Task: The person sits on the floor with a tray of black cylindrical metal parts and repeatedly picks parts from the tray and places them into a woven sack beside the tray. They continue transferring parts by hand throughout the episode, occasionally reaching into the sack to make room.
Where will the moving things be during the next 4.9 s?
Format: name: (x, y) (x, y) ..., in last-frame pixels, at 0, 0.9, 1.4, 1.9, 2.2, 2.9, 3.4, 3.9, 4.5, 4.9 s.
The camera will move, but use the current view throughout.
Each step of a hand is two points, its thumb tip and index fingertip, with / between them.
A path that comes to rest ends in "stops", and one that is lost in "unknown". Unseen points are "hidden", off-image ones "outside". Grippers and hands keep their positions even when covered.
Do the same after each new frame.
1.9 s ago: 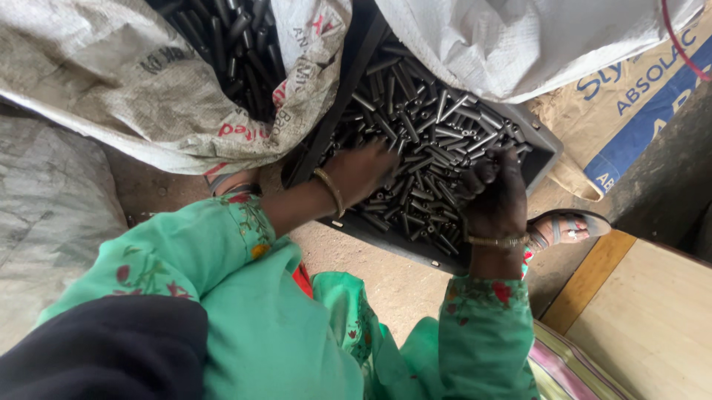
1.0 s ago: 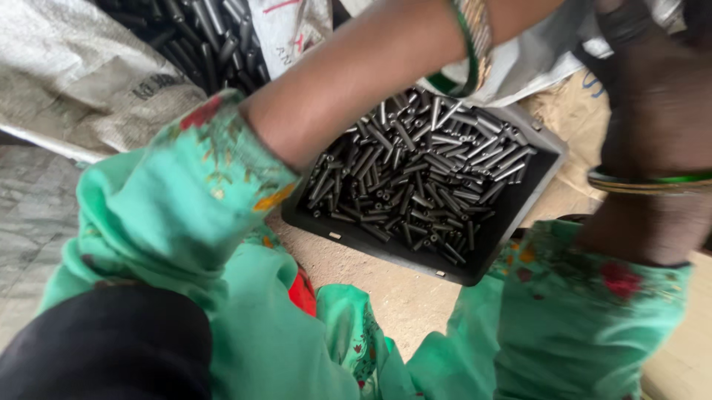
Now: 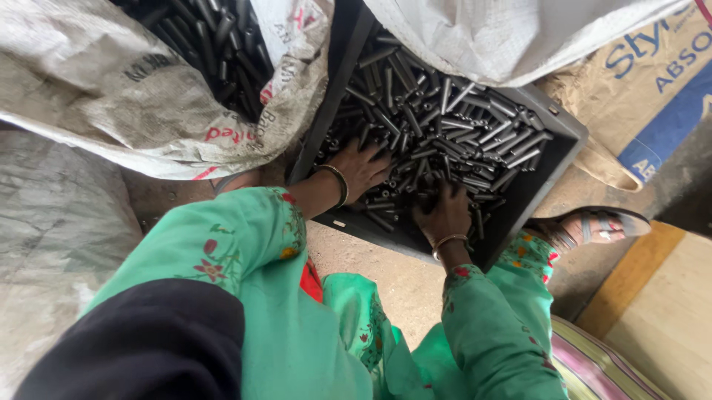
handful of black metal tubes: (432, 193) (473, 172) outside hidden hidden hidden hidden hidden hidden hidden
handful of black metal tubes: hidden (382, 153) (419, 115) (481, 50) hidden hidden hidden hidden hidden hidden
handful of black metal tubes: hidden hidden hidden hidden hidden (377, 132) (419, 122) (421, 120) (416, 103) hidden
handful of black metal tubes: hidden hidden hidden hidden hidden (455, 202) (441, 165) (443, 164) (446, 162) hidden
left hand: (360, 188)/(390, 168) (391, 156)/(390, 135) unknown
right hand: (413, 204)/(440, 177) (536, 180)/(481, 148) outside (501, 154)/(505, 146) (406, 173)/(454, 159) (470, 177)/(458, 180) (423, 165)/(437, 176) (415, 152)/(446, 160) (427, 160)/(426, 160) outside

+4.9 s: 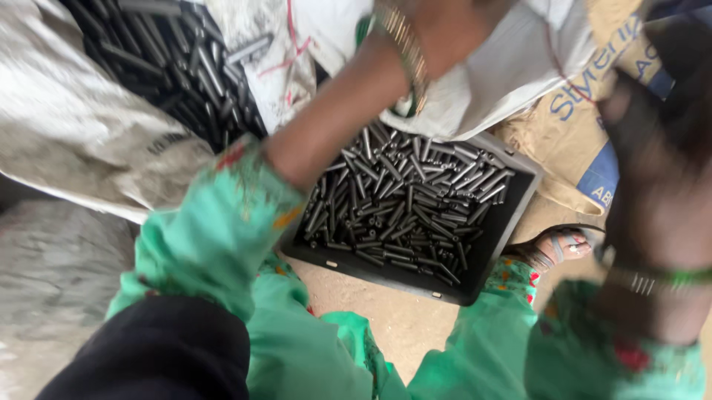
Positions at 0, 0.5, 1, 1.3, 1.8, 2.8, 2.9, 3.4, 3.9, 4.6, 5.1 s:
right hand: (605, 105)/(638, 62) (426, 279)/(430, 269) (437, 265)/(447, 255) (479, 370)/(489, 356) outside outside outside/(677, 376) (452, 256)/(466, 238) (395, 258)/(418, 221) (407, 251)/(418, 224) (411, 249)/(423, 231)

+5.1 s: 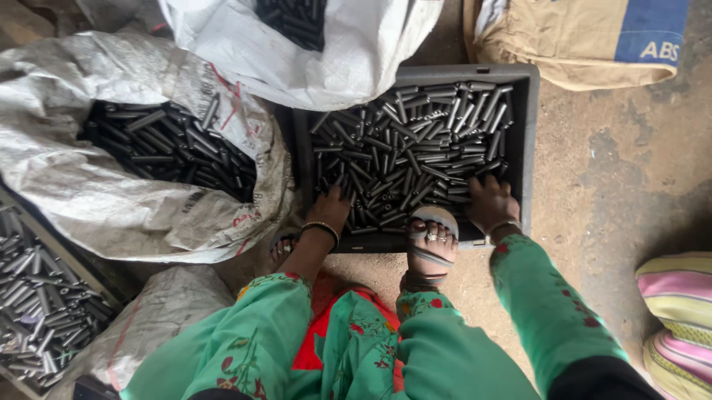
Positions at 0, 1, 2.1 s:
handful of black metal tubes: (340, 187) (314, 133) hidden
handful of black metal tubes: (487, 178) (470, 167) hidden
left hand: (337, 213)/(341, 209) (297, 127)/(298, 115) (349, 209)/(340, 199)
right hand: (468, 207)/(473, 184) (537, 139)/(463, 130) (378, 156)/(394, 113)

